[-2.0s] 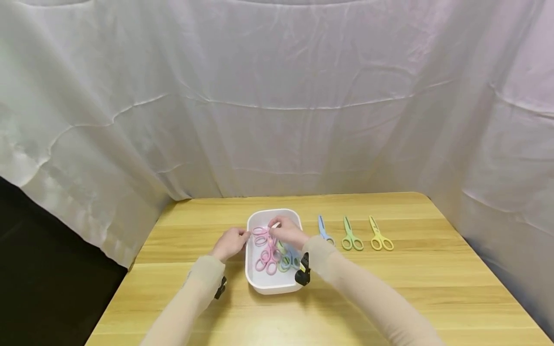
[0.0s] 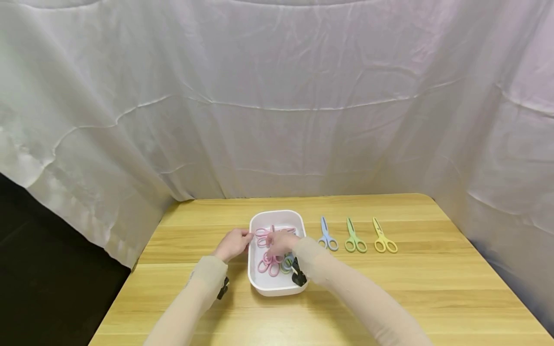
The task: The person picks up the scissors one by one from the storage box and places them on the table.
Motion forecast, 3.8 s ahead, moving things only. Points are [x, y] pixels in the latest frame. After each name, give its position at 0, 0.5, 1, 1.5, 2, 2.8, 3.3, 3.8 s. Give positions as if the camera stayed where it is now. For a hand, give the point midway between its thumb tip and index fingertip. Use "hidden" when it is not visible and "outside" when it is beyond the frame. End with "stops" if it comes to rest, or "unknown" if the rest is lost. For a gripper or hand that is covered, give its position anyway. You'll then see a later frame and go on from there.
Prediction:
right hand: [269, 253] [270, 253] [272, 252] [272, 252] [273, 252] [272, 249] [274, 240] [279, 241]

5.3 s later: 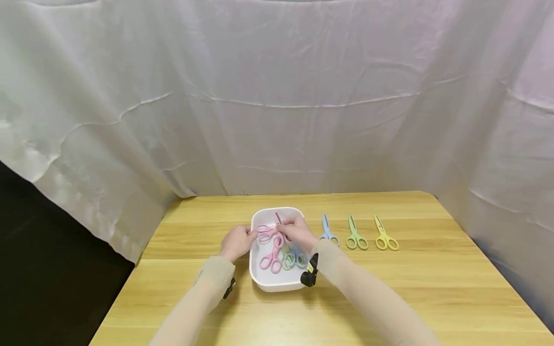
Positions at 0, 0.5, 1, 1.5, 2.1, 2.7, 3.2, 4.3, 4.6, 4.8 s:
pink scissors: [280, 232] [285, 228] [293, 227] [304, 229] [315, 229] [330, 232] [346, 232] [377, 220] [387, 217] [393, 219]
right hand: [280, 227] [282, 223] [290, 223] [301, 224] [313, 226] [329, 227] [345, 227] [376, 217] [386, 217] [393, 217]

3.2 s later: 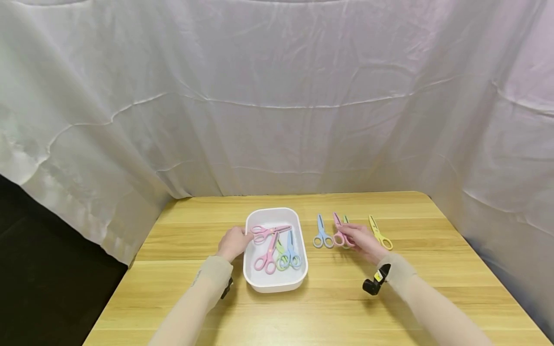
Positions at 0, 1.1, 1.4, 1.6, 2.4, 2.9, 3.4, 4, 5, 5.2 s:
pink scissors: [340, 233] [371, 220] [381, 217] [387, 219] [404, 232] stops
right hand: [339, 227] [370, 218] [380, 217] [387, 217] [407, 231] [407, 232] [405, 235] [409, 238] stops

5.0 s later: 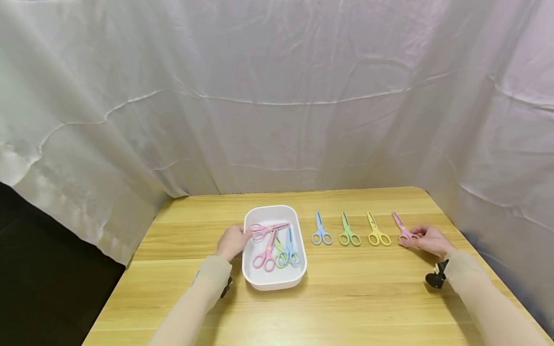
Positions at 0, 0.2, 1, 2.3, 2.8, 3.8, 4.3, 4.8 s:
right hand: [406, 239] [407, 239] [405, 236] [406, 235] [397, 222] [342, 215] [311, 224] [284, 233]

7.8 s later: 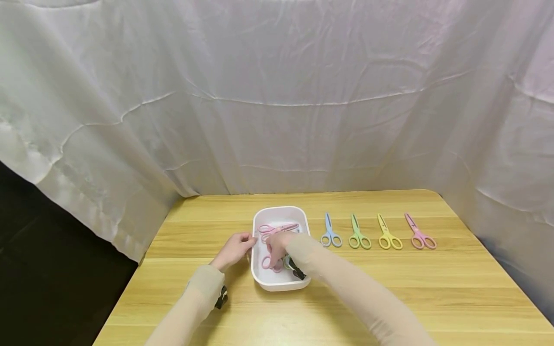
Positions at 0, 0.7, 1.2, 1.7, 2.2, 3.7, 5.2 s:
pink scissors: [274, 253] [275, 253] [276, 251] [277, 250] [280, 251] [278, 240] [289, 229]
right hand: [272, 262] [276, 259] [272, 249] [272, 245] [277, 250] [273, 239] [283, 225]

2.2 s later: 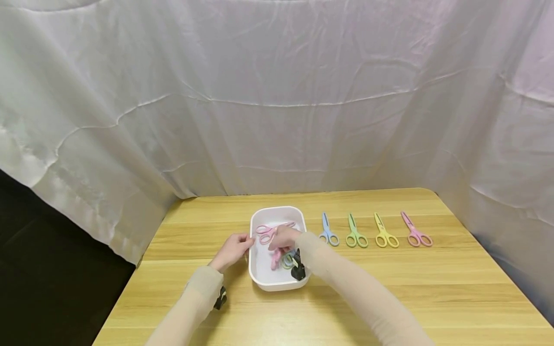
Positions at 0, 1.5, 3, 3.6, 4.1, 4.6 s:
pink scissors: [277, 251] [275, 240] [286, 229] [292, 227] [303, 229] [313, 235]
right hand: [274, 250] [271, 239] [280, 225] [288, 222] [301, 222] [310, 230]

